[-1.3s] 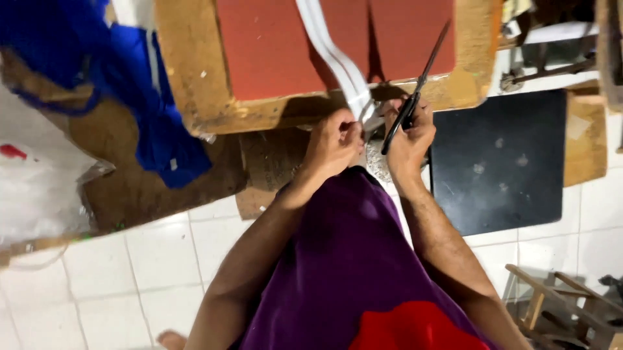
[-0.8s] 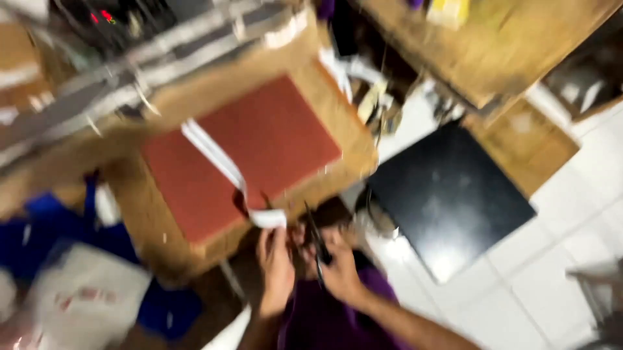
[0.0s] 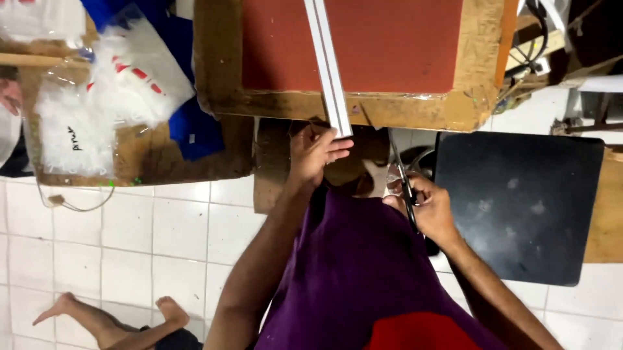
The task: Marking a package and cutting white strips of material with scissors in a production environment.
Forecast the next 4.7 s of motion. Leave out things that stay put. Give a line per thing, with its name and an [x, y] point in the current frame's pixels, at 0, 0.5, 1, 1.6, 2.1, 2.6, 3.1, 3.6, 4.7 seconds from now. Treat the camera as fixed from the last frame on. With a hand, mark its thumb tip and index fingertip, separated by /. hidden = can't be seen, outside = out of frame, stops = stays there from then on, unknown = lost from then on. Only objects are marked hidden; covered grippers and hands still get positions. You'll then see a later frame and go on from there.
black-handled scissors: [405, 185] [456, 146] [458, 149] [357, 183] [356, 179] [354, 180] [349, 175] [348, 167] [326, 154]
white striped strip of material: [326, 60] [324, 46] [324, 58] [324, 67] [327, 71] [330, 78] [326, 79] [327, 79] [316, 77]
left hand: [335, 130]/[331, 129] [335, 126]/[333, 128] [335, 130]/[332, 129] [336, 132]/[334, 131] [335, 132]/[334, 132] [341, 134]/[339, 134] [338, 136]/[335, 136] [340, 141]/[336, 139] [325, 144]/[324, 139]
right hand: [380, 196]/[391, 190] [464, 155]/[443, 174] [473, 166]/[416, 176] [358, 187]/[348, 203] [359, 182]/[353, 200] [349, 186]/[349, 205] [342, 177]/[346, 202] [343, 170]/[345, 193] [324, 150]/[326, 179]

